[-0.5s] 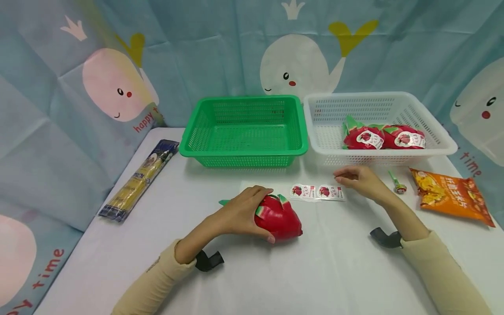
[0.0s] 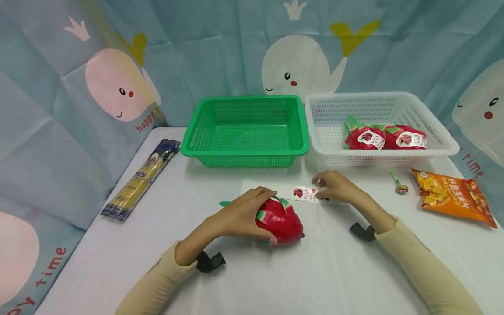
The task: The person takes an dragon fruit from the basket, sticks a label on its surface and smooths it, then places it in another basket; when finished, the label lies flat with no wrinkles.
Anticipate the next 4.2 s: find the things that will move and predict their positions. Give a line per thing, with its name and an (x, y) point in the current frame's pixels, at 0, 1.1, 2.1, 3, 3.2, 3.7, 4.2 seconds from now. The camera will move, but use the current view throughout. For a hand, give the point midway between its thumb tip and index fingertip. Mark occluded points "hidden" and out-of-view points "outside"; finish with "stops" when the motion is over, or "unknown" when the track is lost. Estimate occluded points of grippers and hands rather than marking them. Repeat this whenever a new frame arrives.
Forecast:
white and red fruit label: (305, 193) (301, 185) (301, 185) (302, 180) (300, 186) (299, 210) (295, 224)
white label backing strip: (290, 192) (285, 184) (281, 185) (271, 187) stops
left hand: (273, 216) (279, 176) (280, 175) (281, 171) (288, 176) (283, 205) (275, 224)
right hand: (312, 191) (312, 184) (293, 183) (297, 170) (294, 171) (303, 205) (297, 218)

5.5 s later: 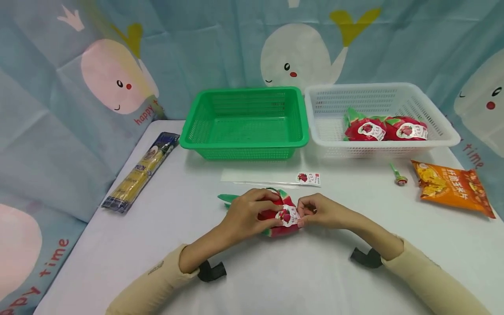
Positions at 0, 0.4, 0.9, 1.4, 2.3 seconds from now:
red dragon fruit with green tips: (272, 213) (272, 212) (272, 213) (269, 213) (280, 197)
white and red fruit label: (288, 216) (288, 216) (287, 217) (286, 218) (302, 204)
left hand: (277, 218) (276, 219) (275, 216) (233, 157) (212, 147)
right hand: (297, 225) (298, 225) (301, 217) (282, 195) (265, 187)

